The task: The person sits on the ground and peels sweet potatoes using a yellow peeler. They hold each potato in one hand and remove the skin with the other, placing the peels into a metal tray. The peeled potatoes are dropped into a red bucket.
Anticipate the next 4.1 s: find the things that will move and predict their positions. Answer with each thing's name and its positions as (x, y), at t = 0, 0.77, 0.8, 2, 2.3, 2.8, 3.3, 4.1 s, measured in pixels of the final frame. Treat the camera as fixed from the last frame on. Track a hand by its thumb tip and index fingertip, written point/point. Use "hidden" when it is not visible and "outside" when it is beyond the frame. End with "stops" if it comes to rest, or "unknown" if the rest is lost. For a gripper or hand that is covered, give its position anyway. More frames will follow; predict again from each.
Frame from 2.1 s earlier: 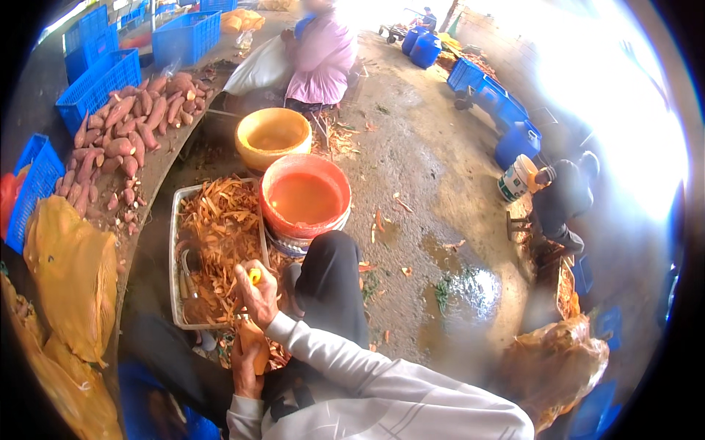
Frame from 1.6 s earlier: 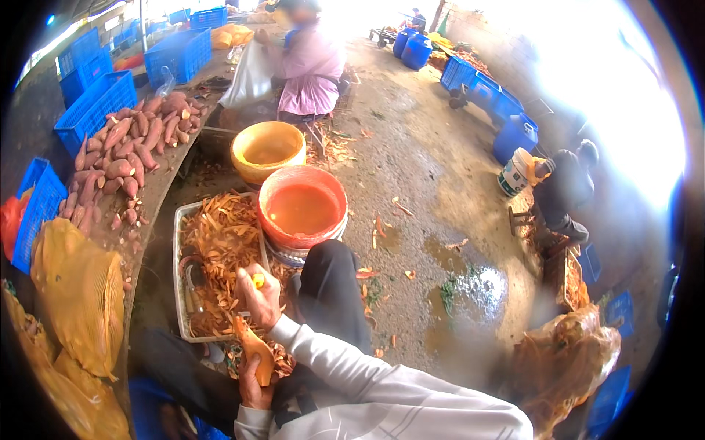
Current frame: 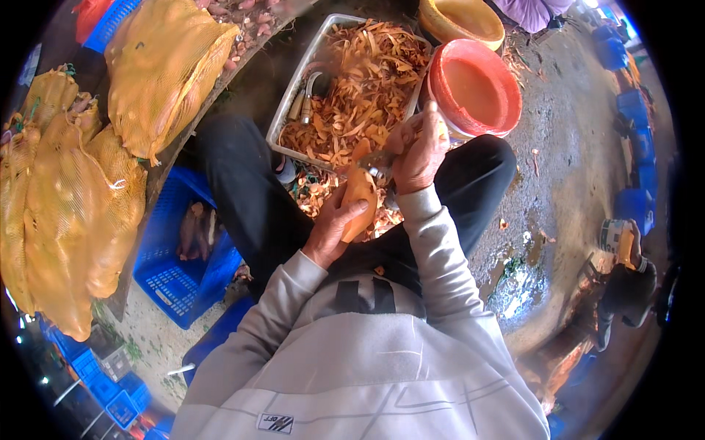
yellow-handled metal peeler: (399, 150) (399, 150) (399, 151) (409, 160) (395, 186) (406, 175) (392, 189) (397, 191)
curved peeled orange sweet potato: (359, 198) (362, 199) (362, 200) (362, 208) (360, 209) (371, 206) (363, 202) (353, 197)
left hand: (365, 198)/(367, 178) (357, 202)/(369, 190) (358, 202)/(370, 191) (348, 205)/(374, 206) (349, 201)/(374, 203) (378, 216)/(378, 201) (375, 219)/(368, 193) (362, 206)/(360, 187)
right hand: (437, 101)/(421, 121) (428, 103)/(411, 129) (427, 106)/(411, 132) (445, 124)/(425, 149) (402, 165)/(395, 182) (439, 138)/(419, 162) (406, 152)/(395, 178) (417, 162)/(402, 182)

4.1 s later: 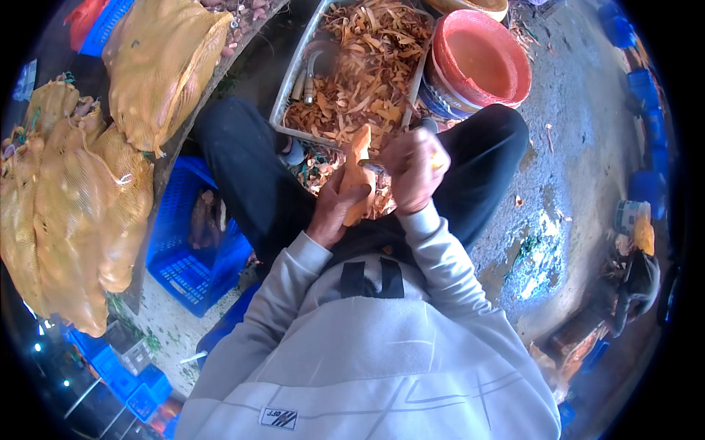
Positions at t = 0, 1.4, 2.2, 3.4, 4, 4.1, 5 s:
yellow-handled metal peeler: (399, 166) (432, 154) (420, 160) (414, 144) (400, 140) (414, 123) (439, 119)
curved peeled orange sweet potato: (357, 176) (361, 160) (347, 156) (361, 176) (361, 174) (363, 173) (371, 186)
left hand: (366, 184)/(364, 166) (369, 188)/(343, 148) (371, 184)/(338, 149) (375, 200)/(362, 162) (374, 194)/(357, 156) (372, 197)/(355, 160) (364, 200)/(357, 172)
right hand: (418, 134)/(403, 156) (468, 118)/(450, 138) (420, 110)/(408, 112) (446, 84)/(437, 95) (430, 80)/(425, 90) (448, 81)/(441, 90) (454, 85)/(446, 93)

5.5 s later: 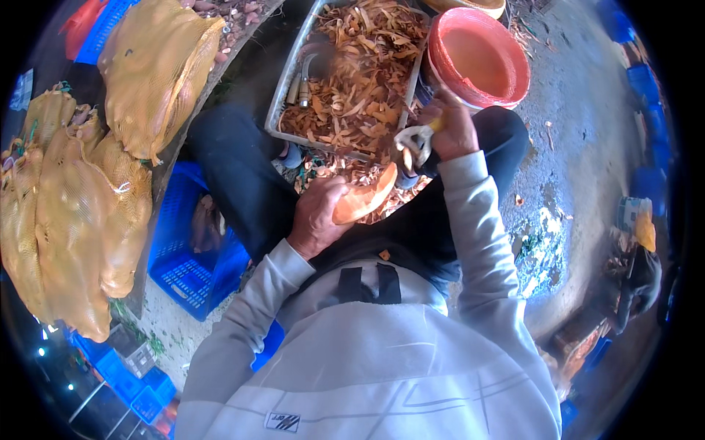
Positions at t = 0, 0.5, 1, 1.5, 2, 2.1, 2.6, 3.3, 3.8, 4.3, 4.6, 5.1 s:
yellow-handled metal peeler: (424, 135) (398, 141) (411, 152) (400, 141) (427, 126) (435, 120) (449, 119) (419, 123) (397, 159) (394, 169) (405, 179) (405, 176)
curved peeled orange sweet potato: (367, 198) (350, 193) (335, 181) (354, 186) (349, 182) (350, 175) (360, 144) (370, 170) (333, 141) (347, 139) (363, 122) (362, 152)
left hand: (357, 211)/(347, 188) (357, 217)/(333, 179) (348, 202)/(330, 169) (365, 202)/(348, 169) (357, 193)/(346, 166) (341, 169)/(348, 160) (336, 127)/(361, 131) (349, 144)/(369, 140) (294, 133)/(323, 117) (315, 134)/(338, 118) (344, 148)/(322, 117) (348, 176)/(360, 125)
right hand: (440, 87)/(437, 96) (424, 90)/(422, 99) (430, 108)/(427, 115) (429, 94)/(423, 102) (466, 86)/(458, 91) (469, 77)/(463, 82) (483, 80)/(474, 85) (452, 87)/(443, 94) (373, 148)/(374, 128) (365, 162)/(364, 132) (414, 130)/(385, 135) (389, 137)/(371, 143)

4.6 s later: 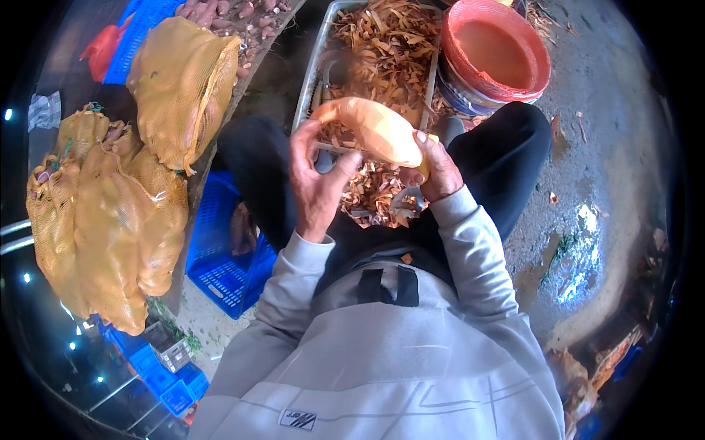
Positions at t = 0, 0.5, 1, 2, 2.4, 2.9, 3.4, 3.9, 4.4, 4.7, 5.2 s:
yellow-handled metal peeler: (419, 181) (417, 179) (419, 160) (418, 155) (418, 158) (415, 160) (435, 140) (417, 170) (421, 158) (424, 163) (413, 172)
curved peeled orange sweet potato: (371, 128) (372, 157) (365, 176) (365, 198) (366, 201) (370, 190) (357, 178) (392, 100) (480, 56) hidden hidden
left hand: (353, 154)/(329, 126) (360, 181)/(365, 131) (379, 203)/(361, 159) (381, 222)/(360, 175) (374, 220)/(358, 180) (376, 205)/(362, 169) (376, 198)/(353, 156) (412, 94)/(405, 77) (484, 55)/(484, 55) (487, 57)/(486, 61) (412, 96)/(408, 92)
right hand: (423, 131)/(397, 138) (397, 140)/(383, 147) (454, 88)/(440, 105) (445, 85)/(438, 100) (443, 88)/(437, 105) (439, 101)/(433, 115) (455, 89)/(448, 104) (431, 124)/(424, 136) (419, 133)/(415, 141) stops

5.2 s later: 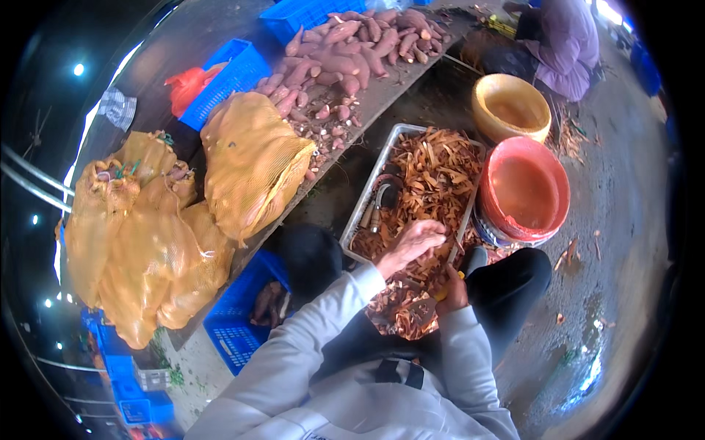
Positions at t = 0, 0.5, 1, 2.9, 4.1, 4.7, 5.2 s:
yellow-handled metal peeler: (434, 297) (468, 210) (459, 194) (458, 215) (442, 277) (441, 269) (468, 276)
large unpeeled reddish sweet potato: hidden hidden hidden (333, 200) (390, 270) (374, 235) (414, 227)
left hand: (446, 239)/(444, 232) (384, 191)/(384, 186) (361, 119)/(351, 116) (301, 205)/(351, 194) (373, 267)/(390, 264) (376, 241)/(380, 226) (425, 236)/(412, 214)
right hand: (449, 264)/(446, 270) (494, 175)/(476, 178) (467, 163)/(454, 175) (473, 175)/(467, 185) (432, 267)/(439, 259) (440, 261)/(443, 250) (482, 251)/(472, 257)

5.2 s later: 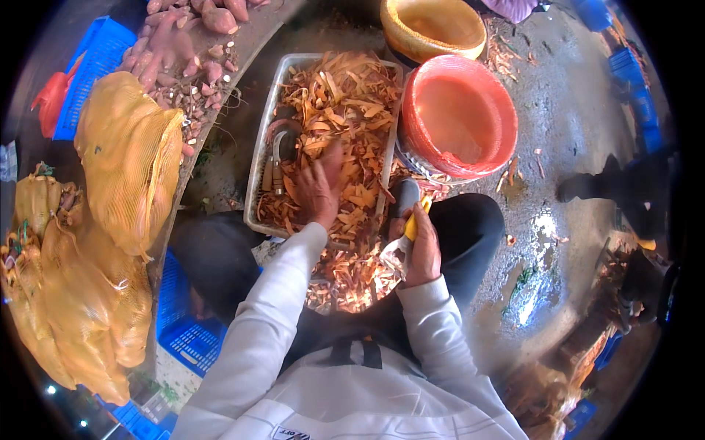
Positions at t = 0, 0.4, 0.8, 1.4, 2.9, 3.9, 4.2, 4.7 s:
yellow-handled metal peeler: (405, 239) (388, 227) (389, 232) (381, 229) (367, 230) (387, 231) (387, 229) (356, 223)
large unpeeled reddish sweet potato: (325, 176) (343, 192) (328, 187) (326, 187) (306, 202) (319, 221) (303, 218) (288, 243)
left hand: (340, 184)/(319, 162) (350, 194)/(337, 181) (344, 192)/(326, 174) (321, 181)/(314, 179) (312, 191)/(308, 187) (300, 229)/(327, 218) (290, 229)/(319, 215) (274, 241)/(292, 234)
right hand: (418, 205)/(406, 214) (400, 197)/(386, 205) (400, 207)/(388, 202) (392, 206)/(377, 206) (378, 207)/(364, 199) (400, 201)/(384, 208) (394, 202)/(378, 204) (357, 206)/(349, 204)

